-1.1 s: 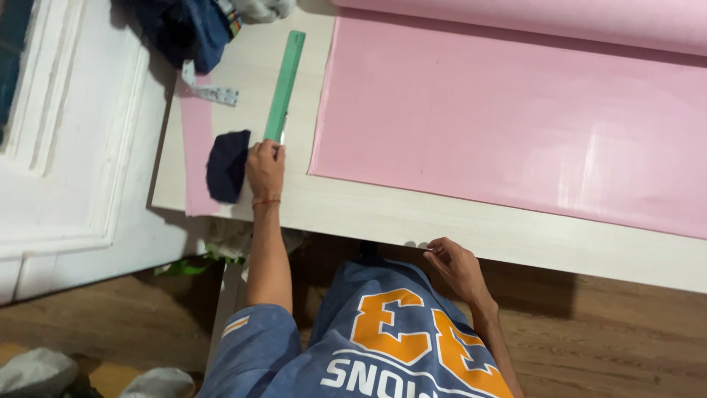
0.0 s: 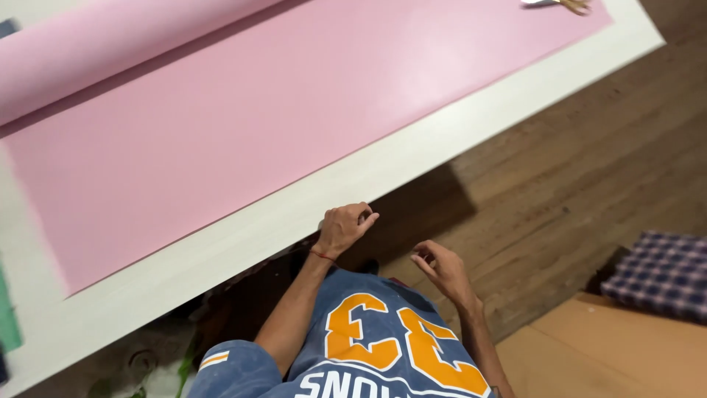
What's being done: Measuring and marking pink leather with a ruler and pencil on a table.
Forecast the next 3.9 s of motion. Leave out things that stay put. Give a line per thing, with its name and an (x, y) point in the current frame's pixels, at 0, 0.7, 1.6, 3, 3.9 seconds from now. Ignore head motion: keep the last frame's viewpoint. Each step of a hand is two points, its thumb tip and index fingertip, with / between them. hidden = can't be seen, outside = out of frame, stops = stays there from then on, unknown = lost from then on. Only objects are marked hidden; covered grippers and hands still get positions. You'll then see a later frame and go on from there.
pink leather roll with unrolled sheet: (276, 94) (276, 94) (345, 86) (342, 59) (344, 30)
left hand: (373, 217)/(366, 217) (431, 175)/(420, 180) (257, 219)/(250, 240) (265, 189)/(275, 205) outside
right hand: (414, 259)/(416, 252) (505, 162)/(504, 156) (494, 118)/(490, 112) (503, 131)/(499, 114) (487, 126)/(494, 118)

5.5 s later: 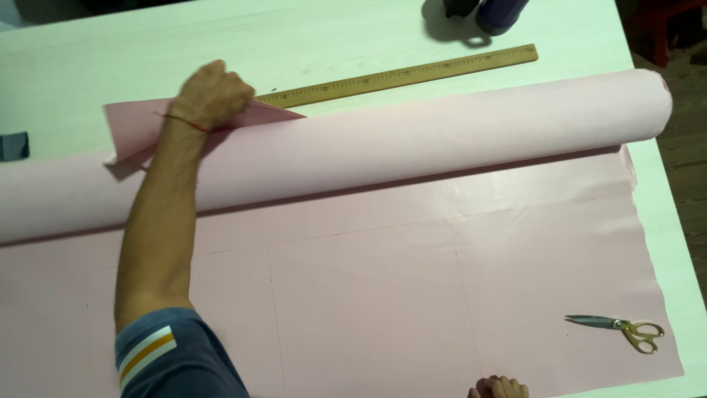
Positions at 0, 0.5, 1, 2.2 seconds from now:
cut piece of pink leather: (160, 124) (166, 74) (171, 24) (160, 131)
right hand: (469, 389)/(481, 388) (478, 382)/(487, 382) (479, 379)/(488, 375) (521, 347)/(525, 343)

